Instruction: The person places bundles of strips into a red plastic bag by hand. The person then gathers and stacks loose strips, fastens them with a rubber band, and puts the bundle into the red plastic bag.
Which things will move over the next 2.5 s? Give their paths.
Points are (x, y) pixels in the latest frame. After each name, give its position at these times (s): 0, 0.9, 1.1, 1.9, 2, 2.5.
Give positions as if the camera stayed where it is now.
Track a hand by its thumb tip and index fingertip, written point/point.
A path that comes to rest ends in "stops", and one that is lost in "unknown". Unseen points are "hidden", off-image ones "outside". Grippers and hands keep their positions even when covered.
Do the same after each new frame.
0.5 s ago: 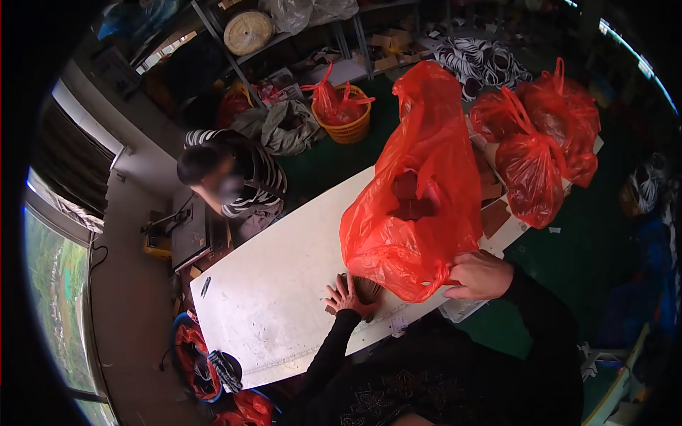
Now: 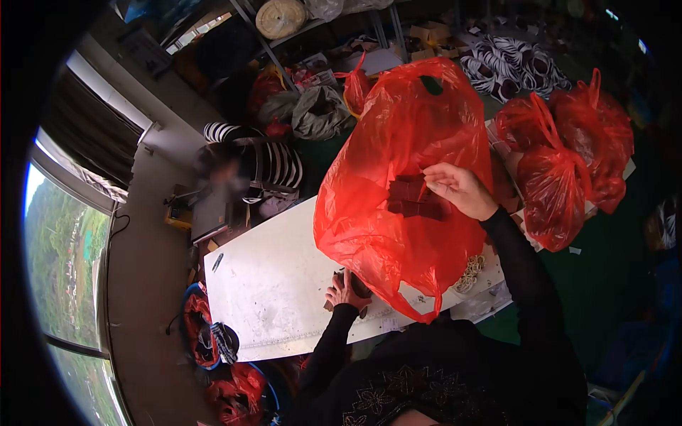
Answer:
open red plastic bag: (405, 192) (420, 184) (428, 185) (443, 130) stops
bundle of brown strips: (350, 291) (436, 214) (427, 211) (416, 217) (414, 218) (395, 228)
left hand: (368, 298)/(346, 268) (428, 232)/(452, 184) (421, 221)/(445, 185) (517, 228)/(515, 217) (524, 227)/(522, 216) (477, 234)/(471, 214)
right hand: (431, 191)/(426, 179) (451, 263)/(449, 244) (462, 269)/(462, 253) (459, 283)/(450, 266) (456, 280)/(446, 262) (447, 287)/(436, 276)

